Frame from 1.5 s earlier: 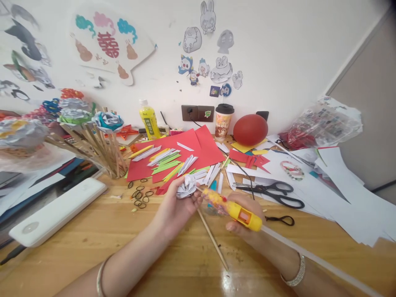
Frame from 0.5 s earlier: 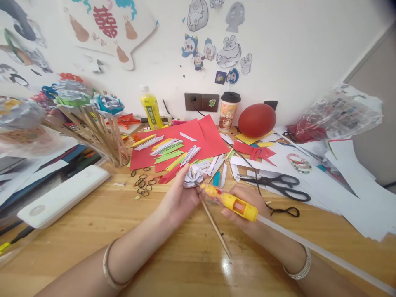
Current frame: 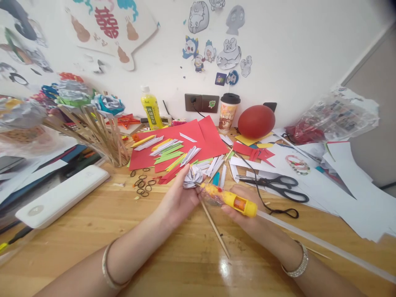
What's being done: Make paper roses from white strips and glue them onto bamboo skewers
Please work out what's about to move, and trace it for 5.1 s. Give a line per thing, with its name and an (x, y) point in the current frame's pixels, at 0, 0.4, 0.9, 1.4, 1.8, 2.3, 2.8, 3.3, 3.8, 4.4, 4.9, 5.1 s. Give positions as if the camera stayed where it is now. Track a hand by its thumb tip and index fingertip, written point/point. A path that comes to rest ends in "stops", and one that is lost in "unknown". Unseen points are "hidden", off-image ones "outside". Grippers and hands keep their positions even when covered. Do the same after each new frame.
white paper rose: (194, 177) (189, 175) (207, 192) (211, 199) (212, 203) (210, 208) (203, 200) (204, 207) (206, 207) (207, 215) (207, 209) (204, 205)
yellow hot glue gun: (230, 200) (239, 196) (227, 188) (216, 182) (220, 174) (220, 162) (207, 167) (213, 172) (214, 174) (215, 176) (212, 168) (212, 168)
left hand: (191, 167)/(198, 171) (189, 166)/(194, 169) (221, 199)/(220, 187) (225, 212)/(227, 191) (226, 222)/(227, 194) (219, 238)/(225, 197) (214, 224)/(218, 188) (209, 230)/(219, 196) (210, 226)/(220, 198) (207, 235)/(223, 206) (211, 229)/(223, 200) (209, 230)/(220, 198)
right hand: (220, 203)/(233, 211) (224, 200)/(229, 190) (230, 188)/(224, 184) (223, 181)/(216, 179) (229, 182)/(223, 176) (229, 171)/(214, 164) (251, 194)/(245, 194) (249, 186)/(225, 180) (246, 190)/(225, 180) (247, 193)/(226, 179) (251, 201)/(233, 184) (243, 216)/(237, 198)

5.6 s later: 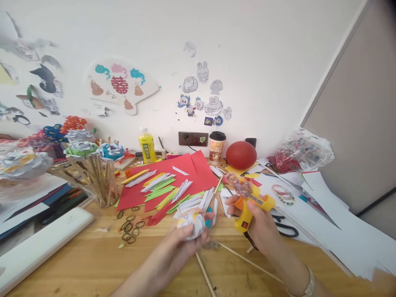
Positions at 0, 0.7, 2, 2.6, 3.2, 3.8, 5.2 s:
white paper rose: (191, 224) (183, 214) (183, 216) (183, 215) (188, 218) (190, 223) (197, 231)
yellow hot glue gun: (247, 195) (222, 243) (216, 243) (218, 242) (225, 232) (238, 205) (240, 212)
left hand: (194, 226)/(202, 215) (180, 203)/(188, 206) (180, 203)/(191, 206) (181, 202)/(189, 207) (185, 206)/(193, 211) (189, 210)/(196, 217) (198, 216)/(207, 218)
right hand: (243, 201)/(230, 206) (217, 255)/(217, 243) (211, 249)/(217, 246) (212, 249)/(216, 247) (216, 234)/(222, 219) (247, 211)/(241, 196) (204, 239)/(197, 221)

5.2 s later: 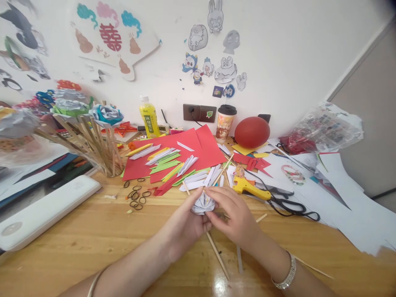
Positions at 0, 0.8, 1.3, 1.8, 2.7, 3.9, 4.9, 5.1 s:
white paper rose: (203, 202) (202, 205) (203, 207) (202, 202) (203, 212) (197, 205) stops
left hand: (204, 189)/(214, 191) (203, 191)/(210, 192) (206, 192)/(213, 195) (197, 185)/(213, 193) (206, 194)/(212, 193) (195, 187)/(204, 188) (198, 187)/(206, 190) (199, 188)/(206, 191)
right hand: (211, 209)/(204, 193) (208, 210)/(201, 196) (208, 211)/(203, 201) (211, 209)/(204, 197) (209, 213)/(204, 198) (215, 215)/(207, 222) (212, 213)/(205, 214) (210, 213)/(203, 215)

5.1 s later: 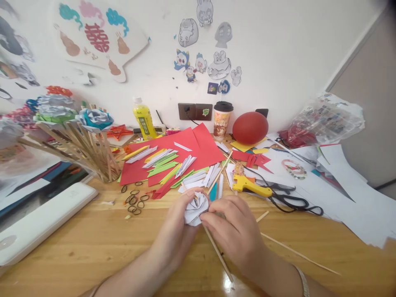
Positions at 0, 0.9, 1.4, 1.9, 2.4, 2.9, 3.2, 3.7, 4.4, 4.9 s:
white paper rose: (196, 209) (193, 208) (189, 204) (184, 200) (183, 201) (181, 199) (177, 198) (177, 198) (176, 198) (173, 197)
yellow hot glue gun: (249, 185) (249, 185) (249, 185) (249, 185) (242, 180) (273, 191) (236, 238) (228, 241) stops
left hand: (196, 190)/(203, 193) (193, 190)/(199, 192) (186, 186)/(192, 186) (183, 183)/(190, 183) (184, 183)/(189, 183) (179, 181)/(185, 181) (175, 178)/(183, 179) (175, 179)/(183, 179) (173, 180)/(180, 179) (171, 178)/(176, 177)
right hand: (208, 216)/(202, 218) (209, 217)/(205, 225) (209, 220)/(205, 229) (270, 170)/(263, 170) (254, 189)/(248, 181) (256, 194)/(248, 185) (232, 263)/(223, 227) (221, 240)/(224, 233) (219, 240)/(223, 239) (218, 235)/(226, 243)

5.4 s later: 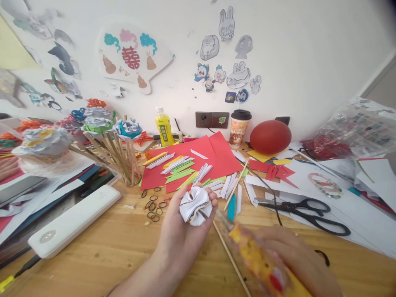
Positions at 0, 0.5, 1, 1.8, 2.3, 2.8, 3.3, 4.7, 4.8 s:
white paper rose: (196, 206) (198, 207) (200, 210) (202, 213) (203, 213) (202, 211) (203, 211) (199, 207) (201, 208)
yellow hot glue gun: (265, 264) (259, 198) (272, 204) (272, 204) (272, 204) (272, 204) (272, 204) (260, 200) (261, 199)
left hand: (191, 186)/(198, 186) (193, 189)/(198, 188) (198, 189)/(206, 194) (197, 193)/(206, 198) (198, 192)/(207, 197) (198, 192)/(208, 194) (200, 192)/(209, 196) (198, 187)/(204, 190) (199, 188)/(204, 191)
right hand: (261, 267)/(254, 247) (266, 201)/(261, 190) (216, 220)/(212, 218) (213, 221)/(209, 229) (216, 219)/(211, 225) (217, 218)/(211, 226) (218, 218)/(212, 228) (280, 212)/(271, 201) (277, 209)/(271, 201)

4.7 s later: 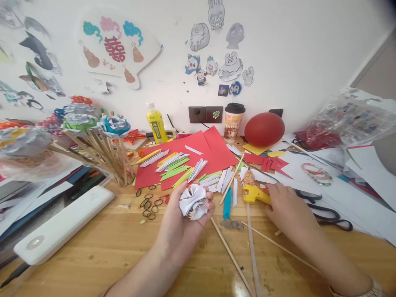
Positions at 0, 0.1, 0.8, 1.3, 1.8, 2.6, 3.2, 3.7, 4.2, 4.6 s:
white paper rose: (194, 202) (195, 203) (201, 204) (204, 207) (204, 207) (206, 208) (208, 212) (211, 216) stops
yellow hot glue gun: (255, 192) (255, 192) (264, 207) (257, 215) (260, 216) (271, 201) (264, 197) stops
left hand: (192, 183)/(197, 185) (193, 184)/(198, 186) (196, 185)/(207, 184) (200, 185)/(210, 186) (200, 189)/(209, 188) (202, 188)/(214, 190) (208, 193)/(215, 194) (211, 195)/(224, 199) (212, 196)/(223, 200) (210, 195)/(220, 199)
right hand: (274, 203)/(266, 193) (271, 200)/(266, 193) (268, 223)/(246, 204) (257, 230)/(245, 216) (259, 232)/(247, 213) (260, 203)/(257, 192) (247, 199)/(246, 180) (217, 225)/(217, 200) (217, 223)/(217, 200) (214, 221)/(216, 198)

